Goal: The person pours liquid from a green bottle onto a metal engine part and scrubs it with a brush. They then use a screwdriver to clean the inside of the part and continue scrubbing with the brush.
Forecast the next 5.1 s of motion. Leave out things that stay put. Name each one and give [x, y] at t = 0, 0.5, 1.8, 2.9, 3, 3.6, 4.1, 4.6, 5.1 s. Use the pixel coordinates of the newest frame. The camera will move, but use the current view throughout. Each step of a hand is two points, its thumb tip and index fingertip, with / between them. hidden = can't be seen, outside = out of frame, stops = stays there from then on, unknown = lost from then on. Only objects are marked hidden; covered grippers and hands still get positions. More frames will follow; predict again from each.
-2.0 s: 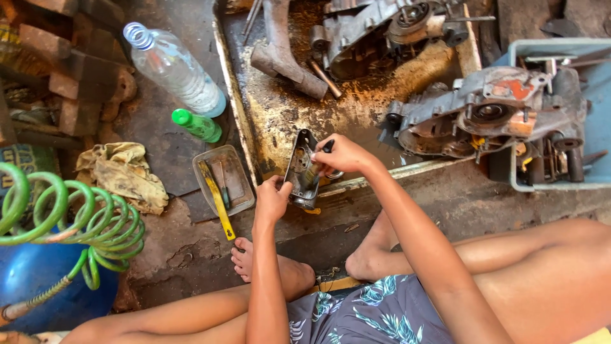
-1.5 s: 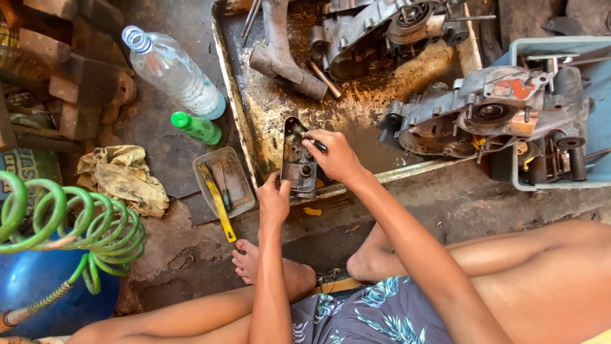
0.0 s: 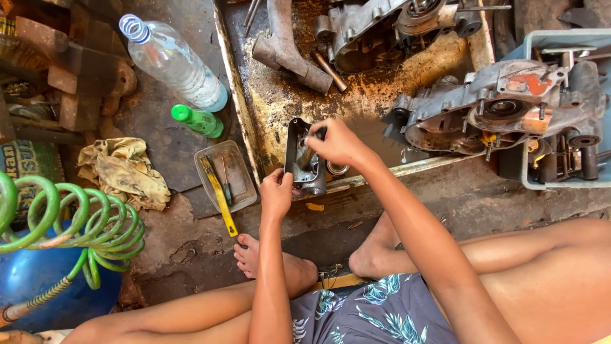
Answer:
small paintbrush: [312, 145] [314, 132] [317, 144] [314, 146] [321, 139] [310, 134] [287, 154] [241, 179] [243, 177]
yellow wire brush: [219, 196] [219, 196] [219, 196] [219, 196] [219, 196] [219, 196] [219, 196] [223, 190] [218, 176]
left hand: [288, 177]/[295, 174] [292, 181]/[298, 174] [296, 179]/[299, 169] [284, 176]/[281, 159] [286, 177]/[282, 161] [295, 178]/[287, 164] [263, 175]/[273, 171] [240, 214]/[233, 219] [237, 209]/[239, 205]
right hand: [312, 145]/[310, 148] [311, 132]/[313, 127] [313, 147]/[318, 156] [312, 151]/[312, 153] [316, 145]/[314, 141] [324, 146]/[324, 136] [295, 179]/[296, 164] [235, 205]/[242, 186] [234, 203]/[228, 209]

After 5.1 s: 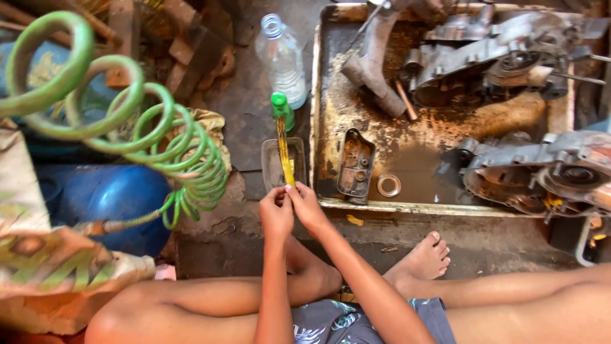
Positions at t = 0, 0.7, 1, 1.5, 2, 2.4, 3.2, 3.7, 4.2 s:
gray metal engine cover: [355, 166] [365, 160] [375, 153] [395, 155] [370, 152] [373, 153] [361, 155] [356, 144] [348, 131]
yellow wire brush: [285, 158] [501, 175] [516, 215] [471, 119] [430, 125] [434, 108] [422, 114] [419, 112] [413, 129]
left hand: [288, 193]/[290, 190] [378, 192]/[344, 165] [385, 162]/[349, 162] [386, 165]/[377, 159] [363, 156]/[359, 155] [362, 159]/[357, 158] [351, 164]/[344, 163] [344, 147]/[346, 155] [334, 132]/[349, 133]
right hand: [288, 186]/[280, 190] [488, 215]/[488, 200] [546, 269]/[545, 237] [502, 152]/[478, 137] [461, 161]/[438, 139] [460, 143]/[439, 125] [446, 149]/[433, 134] [447, 143]/[429, 130] [437, 160]/[419, 146]

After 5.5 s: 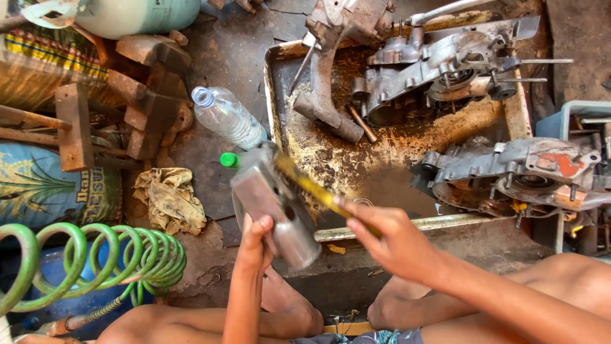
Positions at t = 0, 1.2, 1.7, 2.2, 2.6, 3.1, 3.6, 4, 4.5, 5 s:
gray metal engine cover: [274, 205] [283, 199] [286, 199] [311, 218] [283, 194] [287, 206] [301, 216] [275, 201] [287, 219] [296, 210]
yellow wire brush: [318, 192] [331, 196] [327, 198] [334, 193] [323, 202] [332, 195] [335, 191] [324, 212] [327, 206] [331, 193]
left hand: [269, 222]/[275, 192] [269, 208]/[278, 212] [280, 210]/[284, 198] [313, 228]/[300, 213] [281, 200]/[273, 193] [284, 224]/[280, 196] [295, 235]/[292, 214] [268, 215]/[268, 199] [292, 229]/[280, 205] [294, 223]/[284, 211]
right hand: [350, 226]/[338, 205] [350, 225]/[340, 205] [351, 230]/[339, 204] [347, 219]/[338, 197] [346, 233]/[334, 211] [356, 224]/[345, 200] [354, 217]/[344, 198] [344, 241]/[331, 220] [341, 233]/[334, 211] [349, 216]/[339, 197]

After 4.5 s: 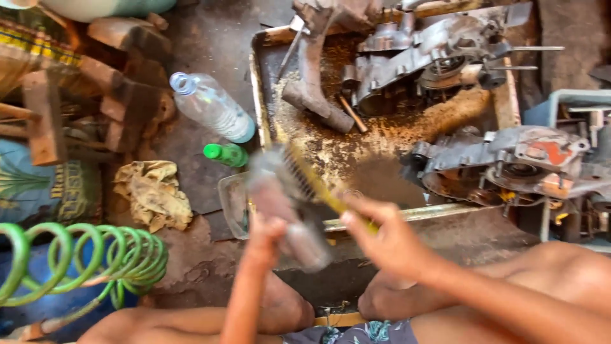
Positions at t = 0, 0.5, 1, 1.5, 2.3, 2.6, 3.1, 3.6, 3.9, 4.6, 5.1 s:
gray metal engine cover: [285, 207] [294, 199] [264, 188] [280, 195] [266, 196] [262, 191] [272, 187] [280, 187] [260, 184] [240, 178] [272, 186]
yellow wire brush: [327, 194] [331, 180] [322, 202] [320, 198] [325, 215] [328, 219] [336, 207] [334, 206] [334, 209] [322, 221] [338, 182]
small green plastic bottle: [226, 155] [226, 155] [226, 155] [226, 155] [226, 155] [226, 155] [226, 155] [226, 155] [226, 155] [233, 150] [191, 157]
left hand: [290, 217]/[278, 193] [292, 212]/[282, 200] [256, 206]/[262, 204] [273, 202]/[278, 204] [254, 203]/[267, 191] [250, 202]/[261, 189] [263, 197]/[274, 188] [274, 189]/[280, 190] [244, 180]/[262, 178] [219, 178]/[243, 165] [246, 182]/[274, 182]
right hand: [342, 221]/[335, 199] [349, 203]/[339, 185] [349, 230]/[332, 208] [345, 229]/[332, 208] [352, 241]/[334, 219] [351, 244]/[337, 224] [362, 232]/[347, 212] [355, 229]/[343, 211] [358, 231]/[345, 215] [345, 246]/[327, 225] [355, 209]/[356, 206]

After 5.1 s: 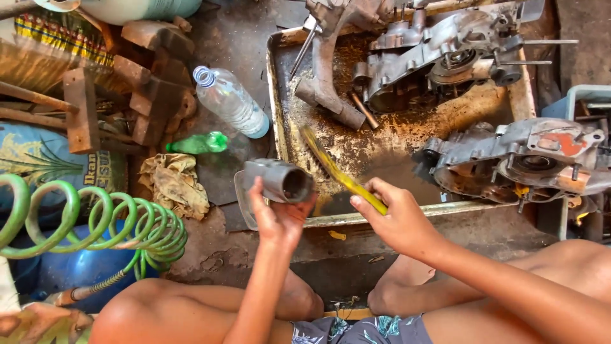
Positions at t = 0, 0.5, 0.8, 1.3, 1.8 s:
gray metal engine cover: [279, 181] [306, 187] [307, 189] [311, 175] [327, 180]
yellow wire brush: [342, 175] [328, 155] [301, 183] [324, 136] [339, 131]
left hand: [254, 175]/[281, 177] [282, 179]/[311, 180] [279, 183]/[320, 189] [284, 179]/[324, 198] [334, 210]/[306, 171]
right hand: [358, 202]/[360, 199] [329, 220]/[341, 182] [322, 216]/[336, 183] [327, 191]/[342, 163] [338, 187]/[350, 174]

